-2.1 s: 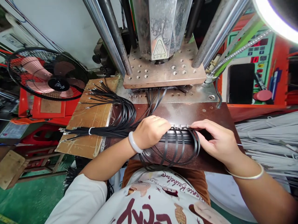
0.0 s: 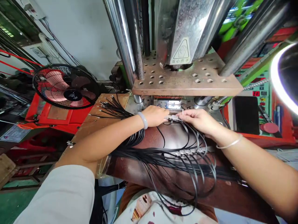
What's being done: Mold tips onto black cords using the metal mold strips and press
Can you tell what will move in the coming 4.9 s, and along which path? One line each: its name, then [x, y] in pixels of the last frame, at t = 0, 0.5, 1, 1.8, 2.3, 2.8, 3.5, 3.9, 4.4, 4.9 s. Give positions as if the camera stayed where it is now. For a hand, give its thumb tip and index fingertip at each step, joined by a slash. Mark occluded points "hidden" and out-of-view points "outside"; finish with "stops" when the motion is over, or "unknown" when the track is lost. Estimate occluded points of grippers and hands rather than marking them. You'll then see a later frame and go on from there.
slotted metal mold strip: [190, 151] [190, 151] [190, 151] [174, 134] [170, 116] [167, 99] stops
slotted metal mold strip: [174, 118] [186, 123] stops
tied bundle of black cords: [130, 148] [127, 146] [135, 145] [127, 150] [130, 140] [129, 141] [133, 141] stops
left hand: [164, 119]/[162, 115] [182, 125]/[186, 137] [140, 95]/[139, 102] [153, 132]/[151, 128] unknown

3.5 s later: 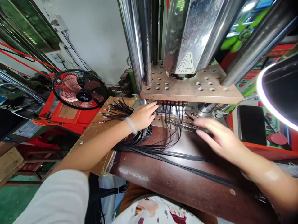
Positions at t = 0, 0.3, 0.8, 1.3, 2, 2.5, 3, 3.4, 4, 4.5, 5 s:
slotted metal mold strip: [187, 127] [187, 127] [187, 127] [187, 127] [187, 127] [189, 141] [192, 158] [195, 159] [204, 163] [202, 162] [207, 164]
tied bundle of black cords: [135, 143] [135, 143] [135, 143] [135, 143] [139, 143] [139, 129] [138, 138] [139, 139] [136, 142] [139, 144] [138, 145]
left hand: [155, 117]/[160, 108] [130, 188]/[136, 182] [131, 166]/[130, 162] [133, 167]/[137, 167] [169, 210]/[176, 204] [211, 151]/[218, 153] [199, 141]/[201, 141] [204, 142]/[198, 139] [192, 146]/[198, 148] [197, 156]/[201, 156] [197, 162]/[198, 161]

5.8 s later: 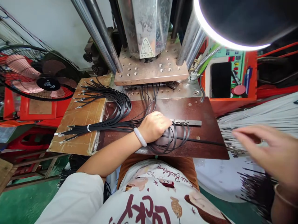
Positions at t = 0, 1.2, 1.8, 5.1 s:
slotted metal mold strip: [183, 123] [170, 123] [172, 122] [169, 124]
tied bundle of black cords: [119, 121] [117, 120] [119, 120] [110, 113]
left hand: [169, 124]/[169, 126] [160, 109]/[163, 110] [160, 121]/[162, 123] [156, 66]/[162, 75]
right hand: [235, 133]/[233, 130] [183, 126]/[181, 118] [180, 128]/[178, 117] [214, 124]/[204, 116]

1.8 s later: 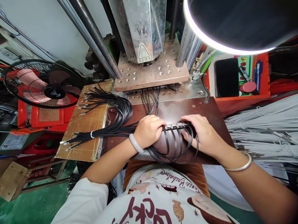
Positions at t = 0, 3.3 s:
tied bundle of black cords: [120, 126] [111, 120]
left hand: [162, 125]/[165, 127] [154, 70]/[161, 79]
right hand: [184, 132]/[180, 120] [221, 127]/[209, 119]

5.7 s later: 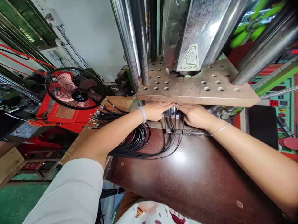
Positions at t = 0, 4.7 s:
tied bundle of black cords: [133, 142] [126, 126]
left hand: [160, 112]/[172, 104] [133, 158]/[139, 150]
right hand: [187, 115]/[177, 107] [237, 145]/[233, 144]

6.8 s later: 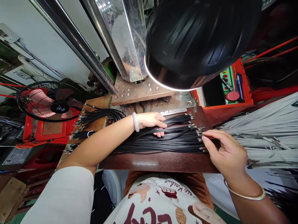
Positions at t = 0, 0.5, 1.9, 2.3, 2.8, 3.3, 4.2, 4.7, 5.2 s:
slotted metal mold strip: [170, 112] [168, 113] [172, 129] [171, 130] [174, 130] [173, 131] [171, 131] [168, 131] [165, 130]
tied bundle of black cords: [147, 139] [146, 139] [133, 149] [133, 148] [135, 148] [134, 148] [135, 151] [136, 150] [136, 148]
left hand: [172, 129]/[164, 130] [164, 119]/[166, 115] [152, 125]/[159, 125] [150, 127]/[158, 128] [154, 129]/[163, 128] [158, 131]/[163, 132] [152, 129]/[158, 131] [150, 129]/[152, 130] [145, 126]/[151, 127]
right hand: [204, 138]/[203, 135] [180, 119]/[174, 115] [174, 127]/[170, 128] [169, 131]/[163, 131] [174, 128]/[169, 126] [174, 129]/[171, 131] [183, 126]/[176, 125] [180, 129]/[176, 132] [177, 130]/[174, 133]

